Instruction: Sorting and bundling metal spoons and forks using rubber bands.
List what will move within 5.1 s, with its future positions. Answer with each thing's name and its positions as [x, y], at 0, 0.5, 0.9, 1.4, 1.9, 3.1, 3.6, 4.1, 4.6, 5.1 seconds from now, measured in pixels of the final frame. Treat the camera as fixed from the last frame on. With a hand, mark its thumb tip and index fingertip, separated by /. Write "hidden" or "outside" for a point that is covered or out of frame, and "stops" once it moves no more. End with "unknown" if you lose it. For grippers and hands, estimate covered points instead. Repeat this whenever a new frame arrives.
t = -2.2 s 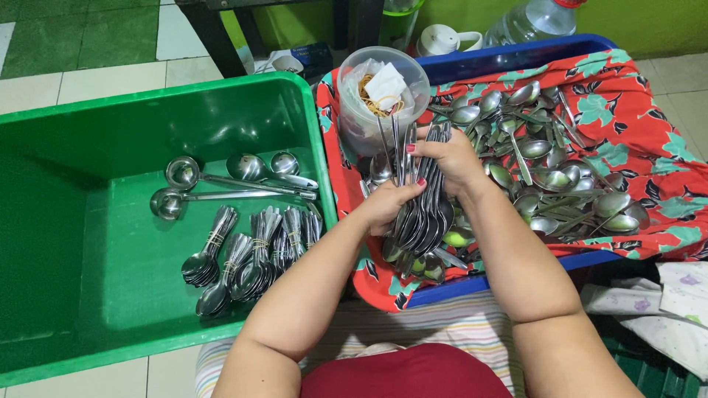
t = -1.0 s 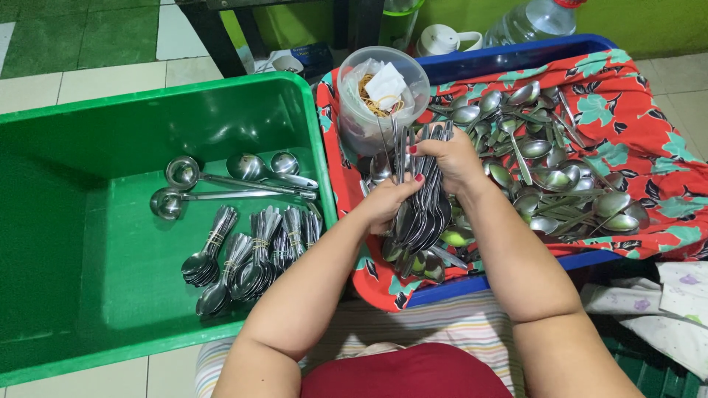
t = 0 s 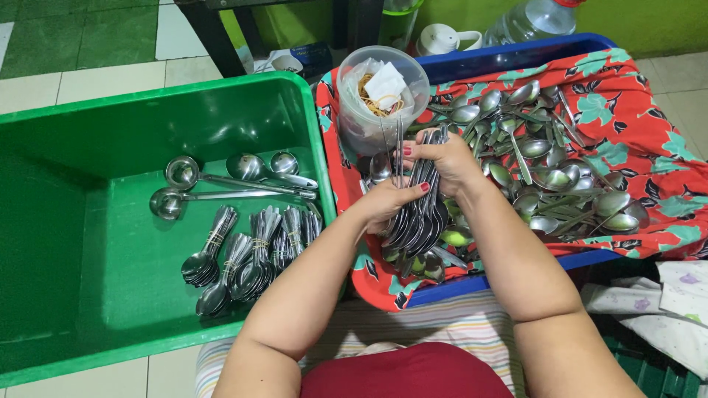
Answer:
bundle of metal spoons: [419, 197] [419, 197] [418, 197] [418, 197] [419, 199] [423, 196] [394, 182] stops
left hand: [423, 188]/[424, 192] [421, 189]/[422, 192] [422, 187]/[421, 191] [423, 189]/[423, 194] [426, 186]/[422, 198] [443, 210]/[444, 206] [413, 168]/[418, 175] [406, 167]/[412, 164] [409, 171]/[414, 165] [401, 168]/[411, 151]
right hand: [407, 153]/[419, 140] [409, 151]/[420, 138] [411, 153]/[418, 138] [414, 158]/[417, 137] [408, 149]/[420, 122] [439, 119]/[415, 123] [431, 175]/[439, 162] [425, 158]/[430, 139] [427, 166]/[421, 159] [447, 125]/[440, 127]

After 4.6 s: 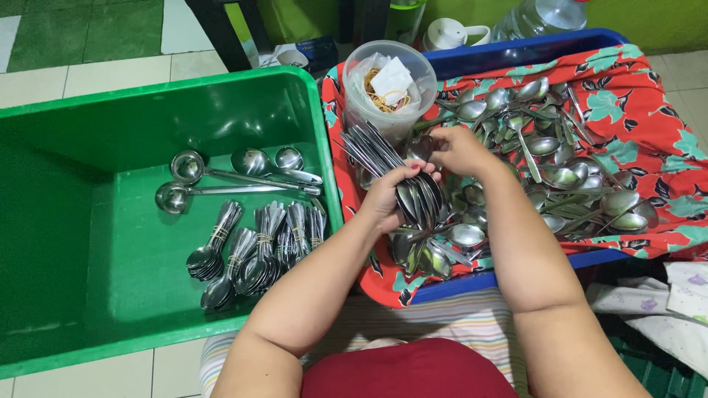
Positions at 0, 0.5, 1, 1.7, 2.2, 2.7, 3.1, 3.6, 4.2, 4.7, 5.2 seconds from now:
bundle of metal spoons: [396, 177] [393, 179] [395, 178] [401, 177] [397, 173] [388, 168] [379, 164] [383, 167] [383, 169] [385, 169] [393, 170]
metal spoon: hidden hidden hidden hidden [438, 141] [427, 136] [399, 151] hidden hidden hidden hidden
metal spoon: hidden hidden hidden hidden hidden hidden hidden hidden [449, 183] [486, 96] [429, 138]
left hand: [414, 169]/[419, 163] [406, 165]/[416, 148] [405, 161]/[411, 142] [420, 161]/[426, 158] [406, 158]/[412, 158] [393, 150]/[402, 136] [377, 147]/[387, 141] [390, 148]/[394, 161] [404, 161]/[396, 157] [402, 161]/[396, 153] [407, 168]/[408, 159]
right hand: [432, 163]/[426, 156] [454, 123]/[446, 124] [438, 158]/[440, 166] [431, 164]/[424, 165] [458, 127]/[447, 112] [451, 129]/[451, 133] [414, 155]/[423, 160] [414, 179]/[406, 172] [435, 177]/[429, 169] [462, 111]/[461, 100] [431, 137]/[425, 144]

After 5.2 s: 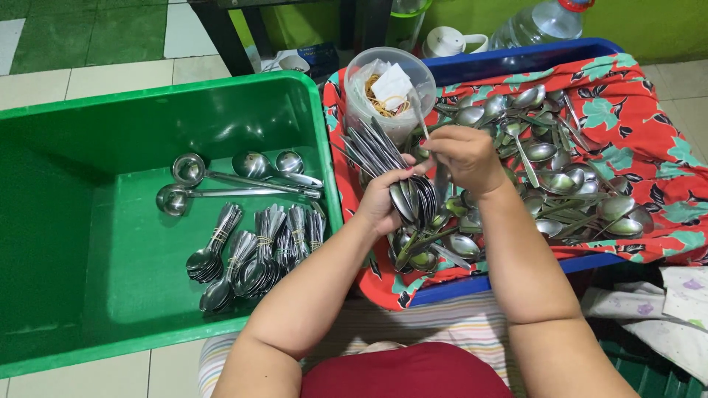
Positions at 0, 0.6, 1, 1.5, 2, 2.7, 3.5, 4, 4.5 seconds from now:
bundle of metal spoons: [393, 174] [395, 174] [418, 191] [412, 196] [410, 203] [428, 190] stops
left hand: [407, 171]/[408, 163] [420, 164]/[420, 168] [437, 207]/[438, 198] [424, 207]/[423, 188] [428, 212]/[421, 200] [440, 226]/[428, 214] [435, 232]/[437, 224] [443, 227]/[442, 221] [445, 222]/[443, 216]
right hand: [430, 140]/[424, 148] [430, 133]/[413, 124] [404, 188]/[403, 156] [394, 195]/[394, 159] [394, 174]/[386, 162] [421, 153]/[424, 131] [415, 161]/[417, 140] [420, 147]/[419, 133] [421, 155]/[415, 122]

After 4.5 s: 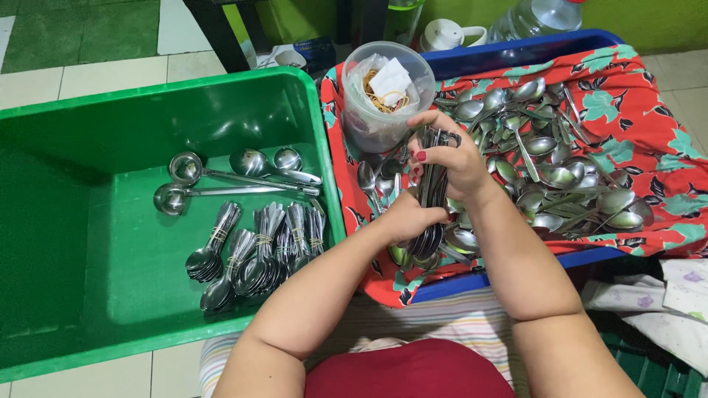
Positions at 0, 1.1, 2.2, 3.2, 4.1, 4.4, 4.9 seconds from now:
bundle of metal spoons: [430, 192] [414, 181] [418, 194] [419, 193] [391, 168] [375, 158] [376, 148]
yellow rubber band: hidden [460, 87] [428, 140] [432, 145] [390, 167] [413, 198] [424, 144]
left hand: [445, 220]/[443, 213] [432, 199]/[437, 195] [432, 218]/[420, 212] [428, 218]/[421, 217] [416, 186]/[417, 182] [404, 175]/[402, 159] [408, 158]/[403, 153]
right hand: [420, 153]/[414, 119] [472, 93]/[474, 59] [410, 159]/[406, 143] [409, 181]/[416, 124] [411, 171]/[417, 175] [490, 267]/[454, 262] [475, 110]/[471, 106]

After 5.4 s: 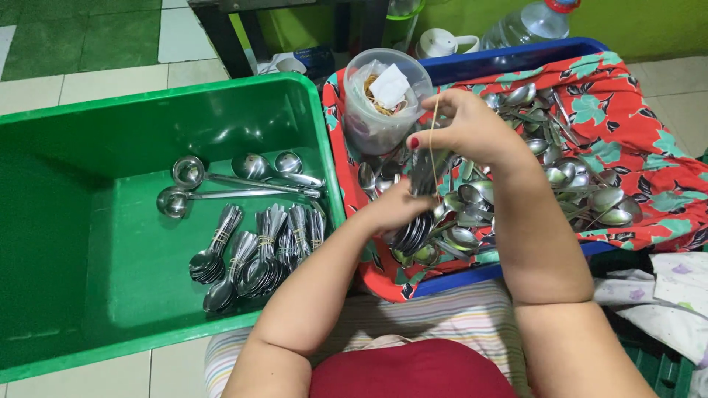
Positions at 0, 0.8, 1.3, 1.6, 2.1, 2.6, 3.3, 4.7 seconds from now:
bundle of metal spoons: [420, 190] [416, 175] [394, 159] [419, 183] [445, 200] [423, 172] [425, 185] [417, 195]
yellow rubber band: [431, 149] [415, 177] [422, 140] [421, 160] [437, 182] [438, 155] [434, 172] [430, 178]
left hand: [432, 208]/[436, 202] [430, 187]/[435, 186] [409, 153]/[412, 164] [434, 197]/[426, 180] [433, 214]/[438, 197] [437, 180]/[437, 155] [441, 199]/[443, 181] [424, 167]/[434, 161]
right hand: [409, 143]/[424, 104] [422, 117]/[422, 128] [418, 136]/[428, 100] [407, 140]/[426, 89] [445, 150]/[427, 143] [449, 119]/[448, 104] [439, 123]/[442, 104] [416, 143]/[420, 132]

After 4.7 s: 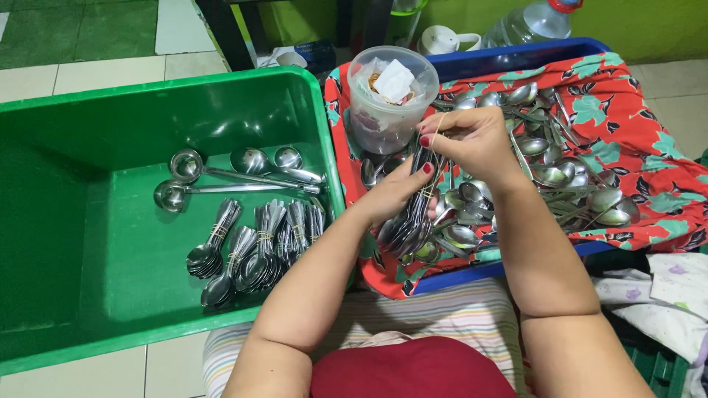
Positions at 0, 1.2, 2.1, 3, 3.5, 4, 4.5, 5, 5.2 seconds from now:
bundle of metal spoons: [418, 193] [421, 198] [306, 163] [245, 233] [241, 218] [229, 286] stops
yellow rubber band: [431, 177] [425, 189] [302, 161] hidden hidden [232, 276] stops
left hand: [426, 165]/[436, 160] [429, 166]/[438, 169] [329, 185]/[336, 163] [240, 222]/[237, 224] [251, 181]/[243, 183] [363, 129]/[367, 119] [382, 162]/[369, 149] [400, 182]/[380, 170] [404, 187]/[394, 182]
right hand: [418, 141]/[422, 131] [415, 138]/[430, 137] [455, 94]/[456, 101] [471, 111]/[475, 118] [528, 113]/[529, 113] [450, 137]/[448, 132] [388, 152]/[398, 119] [409, 171]/[412, 151] [420, 171]/[427, 165]

